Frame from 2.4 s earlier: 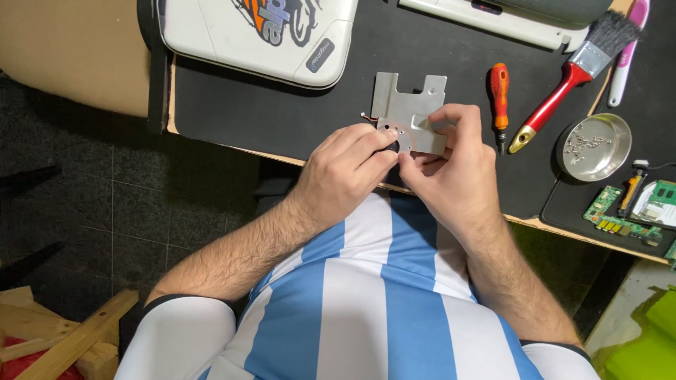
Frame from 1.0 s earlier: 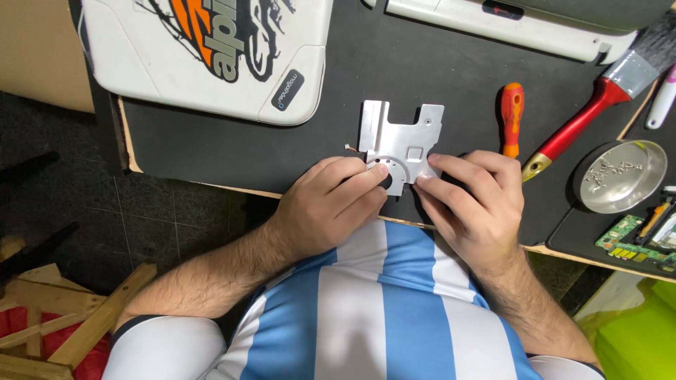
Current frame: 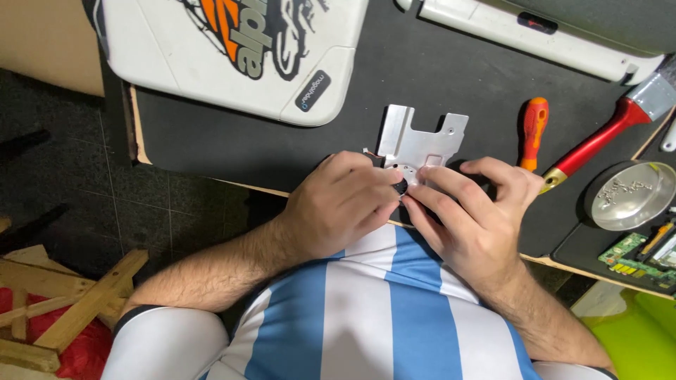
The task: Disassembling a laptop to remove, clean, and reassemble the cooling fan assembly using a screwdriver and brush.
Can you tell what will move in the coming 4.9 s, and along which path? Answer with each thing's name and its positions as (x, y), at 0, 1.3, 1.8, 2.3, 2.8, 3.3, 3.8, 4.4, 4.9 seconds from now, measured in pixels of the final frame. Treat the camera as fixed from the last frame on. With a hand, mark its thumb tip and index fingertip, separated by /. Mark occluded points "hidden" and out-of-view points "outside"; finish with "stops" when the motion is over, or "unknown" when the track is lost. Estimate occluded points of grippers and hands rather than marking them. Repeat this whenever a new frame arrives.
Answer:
left hand: (395, 194)/(389, 199) (382, 191)/(385, 167) (385, 190)/(382, 167) (387, 191)/(383, 166) (385, 190)/(381, 163) (387, 190)/(383, 163) (380, 182)/(395, 178) (385, 192)/(390, 201) (384, 185)/(392, 199)
right hand: (407, 190)/(416, 188) (403, 188)/(410, 188) (404, 189)/(409, 188) (405, 190)/(409, 188) (405, 189)/(409, 187) (404, 188)/(409, 187) (402, 188)/(412, 188) (467, 343)/(420, 300) outside

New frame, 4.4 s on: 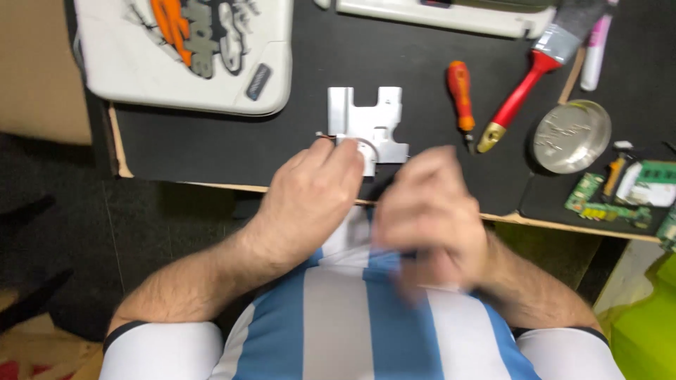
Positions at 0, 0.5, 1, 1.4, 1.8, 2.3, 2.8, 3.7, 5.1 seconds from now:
orange-red screwdriver: (462, 98) (462, 98) (462, 98) (462, 98) (453, 95) (475, 158) (467, 163) (432, 163) (418, 152)
left hand: (341, 165)/(347, 174) (339, 160)/(349, 171) (347, 163)/(362, 161) (343, 161)/(355, 175) (341, 160)/(351, 179) (351, 168)/(356, 166) stops
right hand: (414, 262)/(376, 244) outside/(373, 341) (513, 352)/(449, 306) (427, 158)/(429, 147) (454, 115)/(467, 79) (450, 158)/(483, 149) (433, 161)/(471, 154) (402, 166)/(458, 144) (390, 154)/(433, 138)

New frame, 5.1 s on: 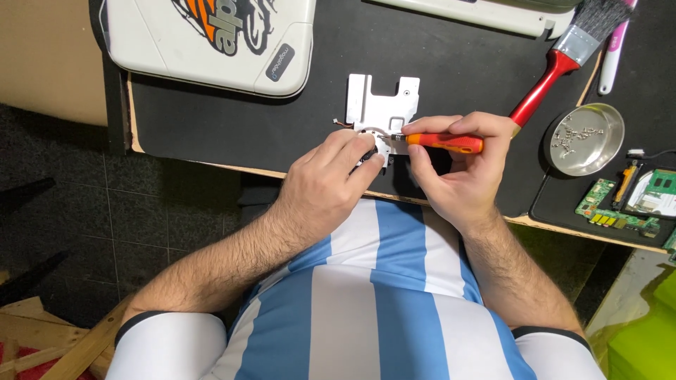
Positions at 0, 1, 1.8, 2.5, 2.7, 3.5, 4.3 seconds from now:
orange-red screwdriver: (438, 141) (440, 141) (440, 143) (448, 138) (449, 137) (458, 137) (417, 130)
right hand: (409, 143)/(455, 128) (410, 143)/(454, 127) (409, 143)/(449, 130) (415, 141)/(466, 118) (415, 141)/(466, 119) (428, 137)/(488, 110) (403, 134)/(438, 108)

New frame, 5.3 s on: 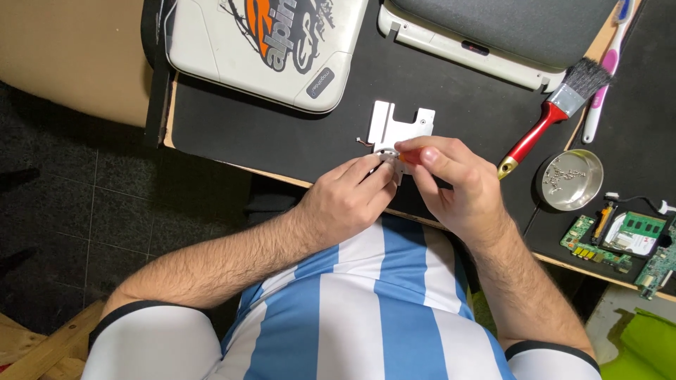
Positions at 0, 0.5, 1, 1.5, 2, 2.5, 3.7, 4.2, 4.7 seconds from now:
metal heatsink plate with black cooling fan: (398, 135) (400, 136) (415, 149) (415, 167) (407, 164) (407, 186) (414, 152) (410, 149) (414, 137)
orange-red screwdriver: (412, 156) (417, 155) (469, 101) (462, 110) stops
left hand: (397, 182)/(392, 180) (393, 181)/(388, 182) (397, 182)/(385, 190) (352, 177)/(364, 179) (364, 182)/(363, 180) (387, 179)/(390, 177) (381, 163)/(366, 150) (381, 158)/(373, 142) (358, 158)/(337, 109)
right hand: (406, 160)/(421, 148) (405, 153)/(431, 145) (474, 125)/(477, 80) (433, 182)/(432, 161) (404, 169)/(392, 172) (395, 168)/(404, 169) (420, 182)/(441, 152) (411, 187)/(453, 164) (414, 185)/(463, 154)

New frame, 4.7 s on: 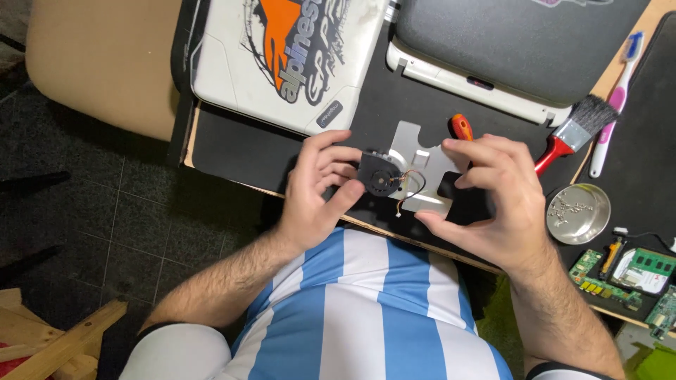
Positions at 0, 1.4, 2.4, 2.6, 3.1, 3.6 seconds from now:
metal heatsink plate with black cooling fan: (412, 172) outside outside outside hidden hidden
left hand: (362, 185)/(346, 136) (311, 128)/(299, 119) (350, 163)/(362, 163) (405, 191)/(412, 197) (491, 270)/(449, 233) (524, 283)/(507, 271)
right hand: (415, 212)/(463, 186) outside (374, 229)/(373, 228) (410, 282)/(423, 277) (563, 311)/(547, 321) (664, 310)/outside

